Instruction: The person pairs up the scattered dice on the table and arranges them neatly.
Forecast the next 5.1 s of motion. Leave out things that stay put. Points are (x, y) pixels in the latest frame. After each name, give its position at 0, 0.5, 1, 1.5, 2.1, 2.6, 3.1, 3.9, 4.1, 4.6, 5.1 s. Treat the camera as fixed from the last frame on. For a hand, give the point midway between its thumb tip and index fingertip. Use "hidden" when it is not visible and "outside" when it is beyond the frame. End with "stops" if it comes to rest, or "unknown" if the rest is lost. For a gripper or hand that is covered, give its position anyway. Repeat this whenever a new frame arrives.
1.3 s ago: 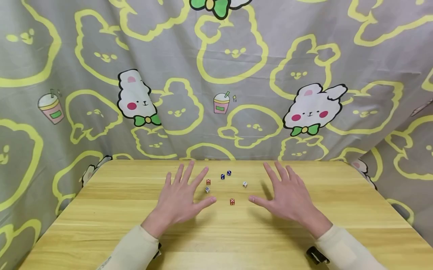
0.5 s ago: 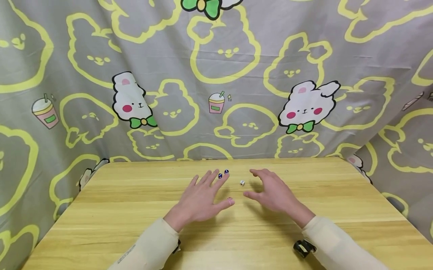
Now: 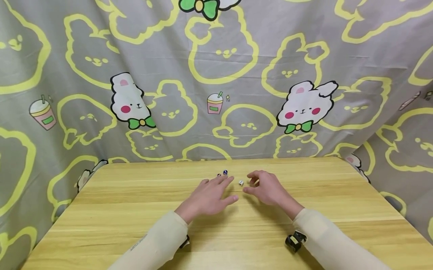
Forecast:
white die: (241, 183) (241, 183) (240, 182) (241, 182) (240, 183) (241, 188) (241, 191) (238, 202) (238, 205) (237, 213) (235, 222)
right hand: (247, 184) (243, 186) (242, 187) (242, 186) (241, 188) (242, 191) (242, 195) (239, 207) (239, 210) (239, 218) (237, 230)

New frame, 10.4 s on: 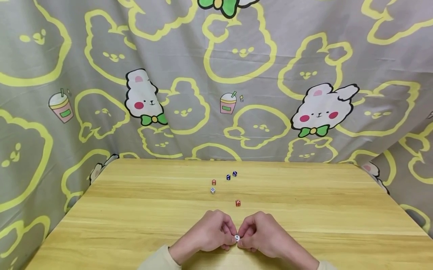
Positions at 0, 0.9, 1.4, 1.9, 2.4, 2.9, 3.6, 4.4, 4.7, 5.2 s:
right hand: (239, 246) (245, 233) (243, 204) (236, 193) (225, 191) (218, 190) (215, 191) stops

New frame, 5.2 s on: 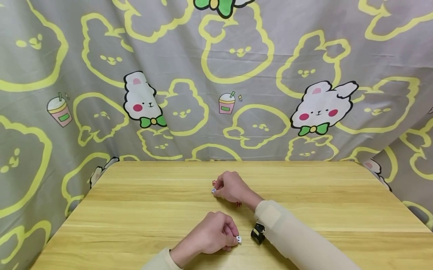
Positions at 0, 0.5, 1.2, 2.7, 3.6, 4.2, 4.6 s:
white die: (214, 191) (215, 190) (227, 185) (247, 201) (247, 224) (245, 236) (244, 239)
right hand: (214, 195) (217, 194) (227, 189) (249, 205) (250, 230) (248, 243) (247, 245)

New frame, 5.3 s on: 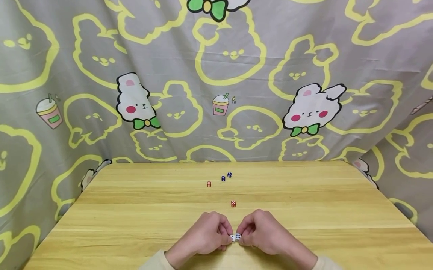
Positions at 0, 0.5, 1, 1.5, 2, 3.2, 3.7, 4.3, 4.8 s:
left hand: (232, 243) (232, 243) (232, 242) (232, 242) (230, 239) (212, 194) (208, 187) stops

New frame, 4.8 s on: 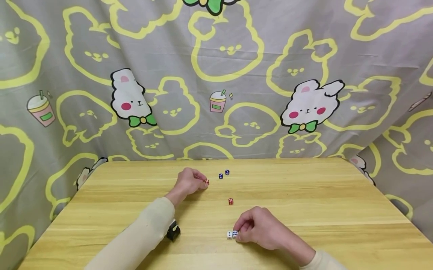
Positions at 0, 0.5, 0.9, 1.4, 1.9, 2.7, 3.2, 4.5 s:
red die: (206, 181) (207, 182) (208, 185) (210, 191) (217, 201) (224, 214) (227, 218) (229, 222)
left hand: (206, 185) (207, 186) (208, 189) (210, 196) (218, 206) (225, 218) (227, 224) (228, 227)

